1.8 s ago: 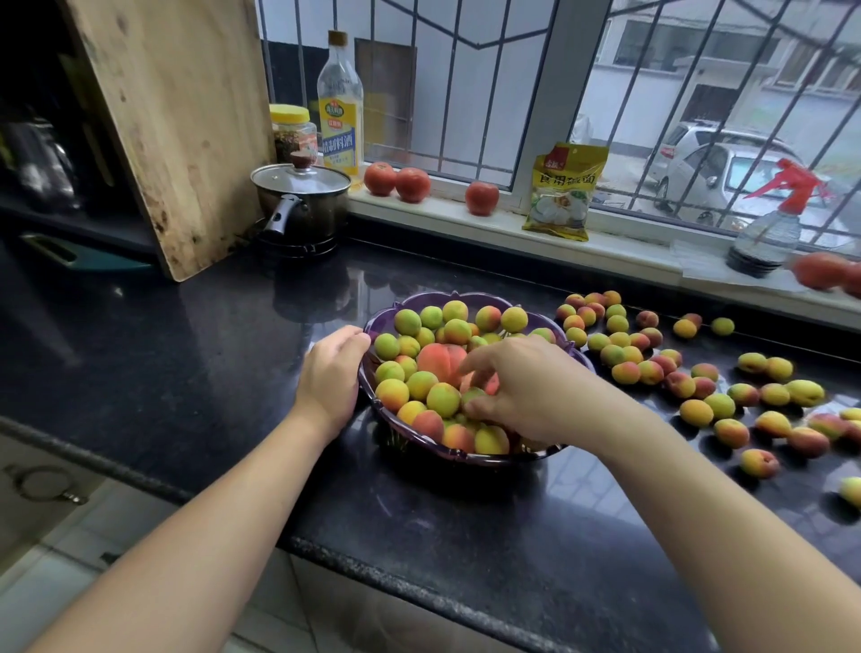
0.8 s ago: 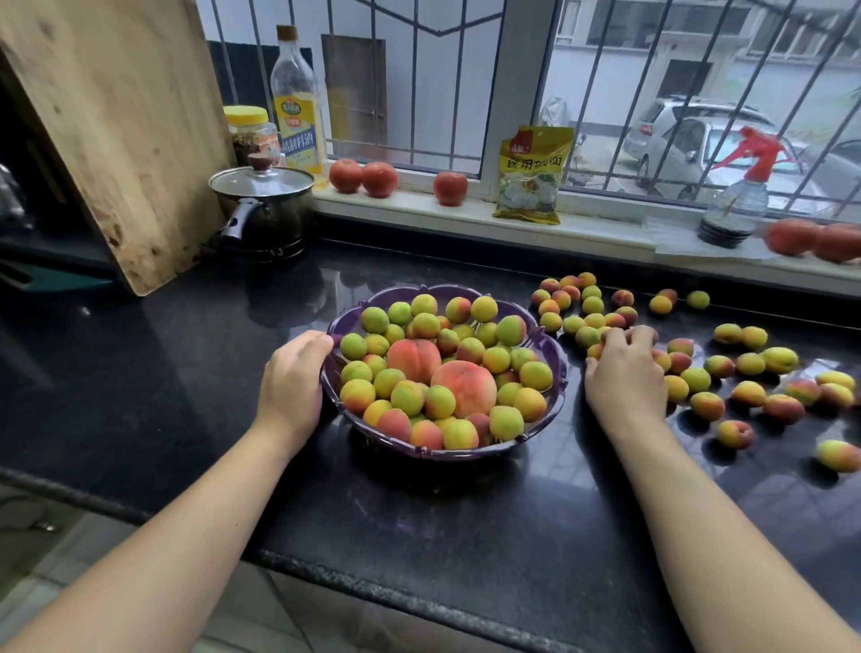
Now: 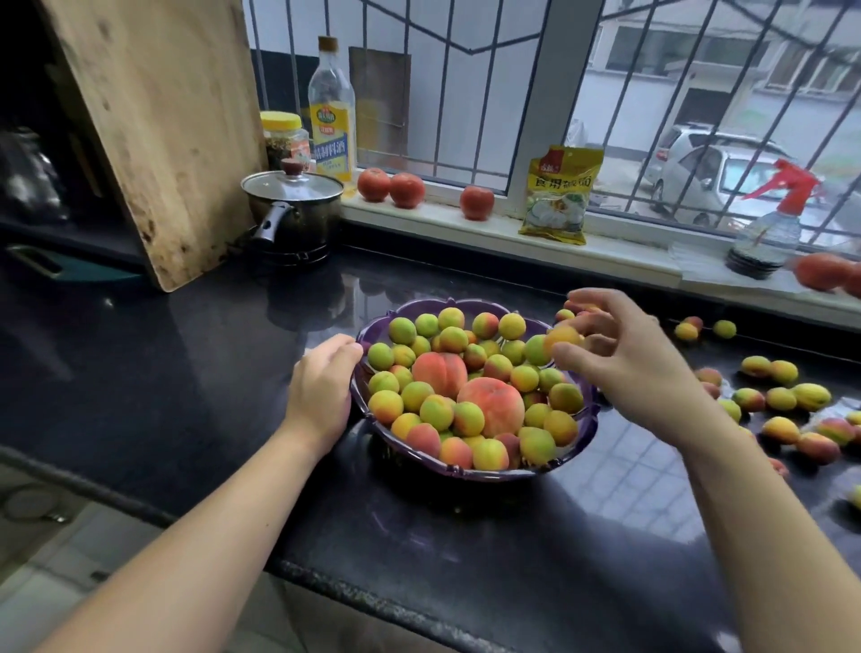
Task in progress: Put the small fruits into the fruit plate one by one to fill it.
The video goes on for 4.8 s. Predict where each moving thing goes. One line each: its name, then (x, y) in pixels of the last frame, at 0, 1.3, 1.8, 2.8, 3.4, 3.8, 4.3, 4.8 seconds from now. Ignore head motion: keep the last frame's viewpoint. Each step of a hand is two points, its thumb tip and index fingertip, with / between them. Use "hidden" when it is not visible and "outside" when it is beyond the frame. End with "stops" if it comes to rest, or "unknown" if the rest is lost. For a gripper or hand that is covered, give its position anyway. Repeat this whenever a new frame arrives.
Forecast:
small golden yellow fruit: (564, 339) (475, 359) stops
small red and green fruit: hidden hidden hidden hidden hidden (646, 370) (481, 316) (454, 336)
right hand: (551, 346)/(562, 302) (599, 369)/(615, 350) (629, 350)/(619, 326) (487, 338)/(470, 320) (646, 390)/(651, 380) (641, 368)/(658, 351) (478, 327)/(469, 295) (431, 349)/(437, 329)

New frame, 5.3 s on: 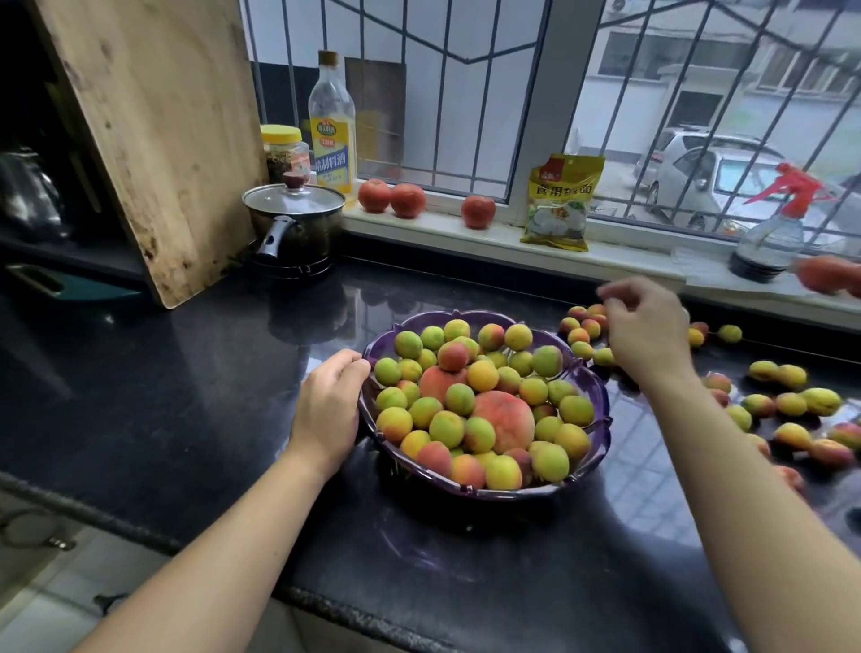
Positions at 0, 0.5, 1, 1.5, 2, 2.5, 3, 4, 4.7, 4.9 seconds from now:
small yellow-green fruit: hidden hidden (617, 343) (487, 385) stops
right hand: (612, 298)/(598, 290) (578, 372)/(597, 326) (613, 338)/(619, 318) (480, 390)/(469, 355) (474, 386)/(461, 351) (618, 343)/(611, 330) (586, 351)/(603, 344) (501, 387)/(497, 357) (631, 375)/(644, 365) (628, 364)/(636, 344)

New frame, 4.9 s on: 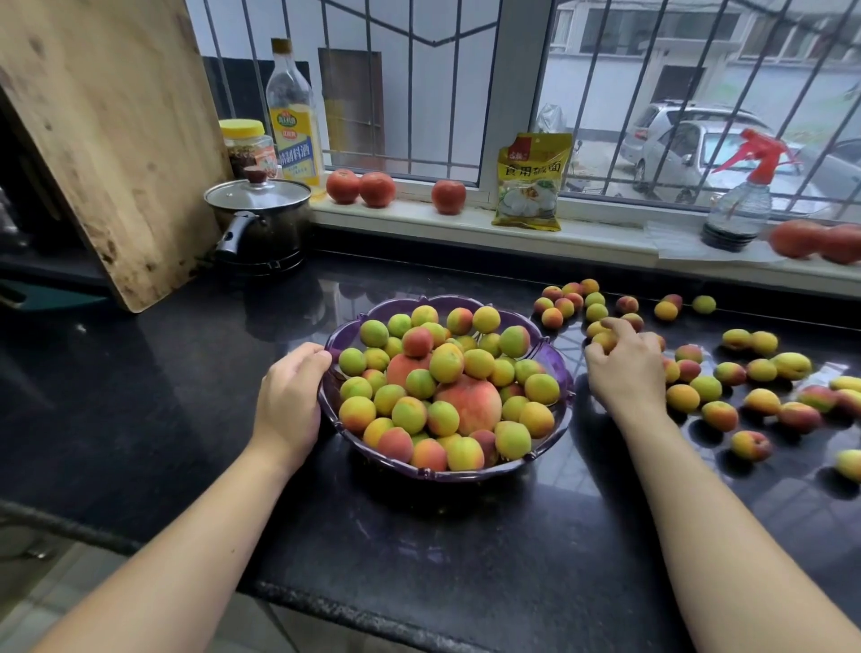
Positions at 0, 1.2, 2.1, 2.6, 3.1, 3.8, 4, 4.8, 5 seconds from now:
purple fruit bowl: (445, 389) (445, 389) (445, 389) (450, 388) (457, 406) stops
small lime green fruit: (605, 342) (460, 388) (498, 383) stops
small creased yellow-orange fruit: hidden hidden hidden (596, 316) (436, 354) (433, 387) (422, 423) stops
left hand: (325, 354)/(338, 378) (324, 353)/(339, 376) (325, 355)/(337, 380) (324, 353)/(360, 342) (366, 443)/(343, 427) (325, 331)/(338, 329) (337, 359)/(353, 336) stops
right hand: (598, 340)/(606, 319) (448, 388)/(461, 373) (601, 341)/(605, 337) (594, 310)/(601, 300) (432, 365)/(422, 317) (420, 399)/(413, 360) (535, 305)/(529, 290) (610, 347)/(619, 330) (614, 349)/(626, 331)

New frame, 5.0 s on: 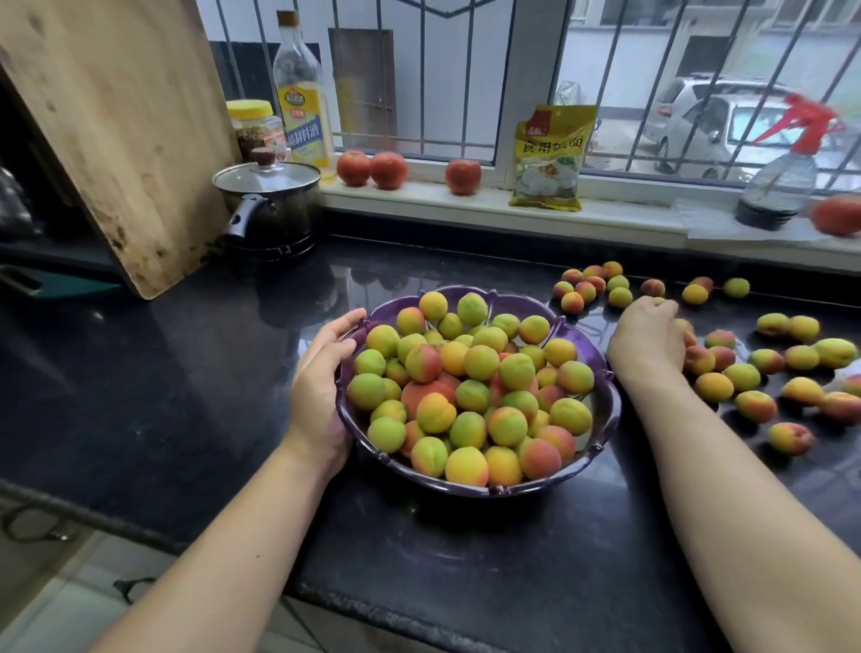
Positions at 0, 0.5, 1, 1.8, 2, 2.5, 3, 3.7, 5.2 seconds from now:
small yellow fruit with a pink blush: hidden (551, 241) (447, 374) (458, 373) stops
small orange fruit: (572, 303) (572, 303) (572, 303) (572, 303) (572, 305) (598, 271) (522, 338) stops
right hand: (639, 335)/(653, 316) (533, 256)/(529, 229) (435, 391)/(431, 357) (560, 314)/(575, 288) (571, 311)/(582, 296) (592, 277)/(585, 255) (520, 347)/(505, 328) (530, 319)/(508, 300) (588, 273)/(594, 243)

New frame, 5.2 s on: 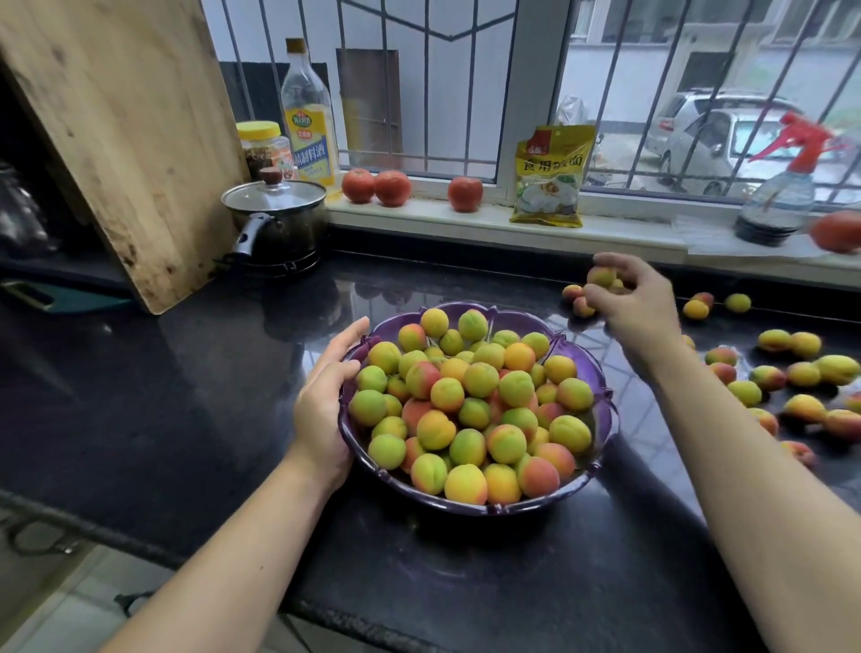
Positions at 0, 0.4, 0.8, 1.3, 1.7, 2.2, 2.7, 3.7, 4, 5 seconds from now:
small green and red fruit: (601, 277) (499, 304) (458, 321) (459, 333) (460, 343) stops
left hand: (352, 364)/(369, 331) (346, 350)/(363, 326) (359, 355)/(382, 342) stops
right hand: (587, 290)/(592, 260) (487, 316)/(466, 297) (453, 323)/(441, 309) (454, 330)/(448, 318) (479, 278)/(475, 274) (566, 318)/(572, 293) (586, 315)/(590, 306) (557, 372)/(534, 340) (550, 367)/(531, 336) (642, 327)/(645, 309)

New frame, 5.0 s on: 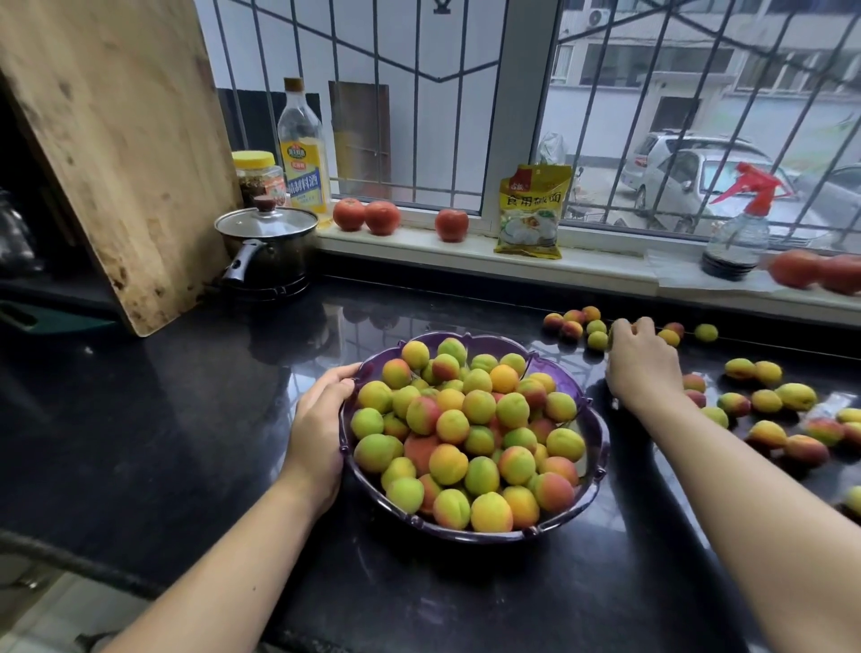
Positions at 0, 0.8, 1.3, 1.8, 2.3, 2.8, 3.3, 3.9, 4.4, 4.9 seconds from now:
small dark red and olive fruit: hidden (589, 356) (546, 405) (541, 412) stops
small rosy red and yellow fruit: hidden hidden hidden hidden hidden hidden (630, 355) (513, 352) (401, 398) (407, 396)
left hand: (350, 384)/(372, 369) (347, 382)/(369, 372) (347, 383)/(368, 372) (350, 384)/(371, 372) (349, 381)/(371, 373) (352, 385)/(372, 374) (347, 386)/(368, 360) (337, 405)/(355, 382) (347, 406)/(360, 384) (330, 373)/(368, 381)
right hand: (618, 356)/(621, 338) (606, 358)/(581, 330) (544, 419)/(539, 395) (541, 408)/(538, 394) (671, 398)/(693, 397) (672, 403)/(687, 393) (622, 357)/(624, 331) (511, 363)/(500, 331) (386, 392)/(393, 371) (542, 296)/(531, 297)

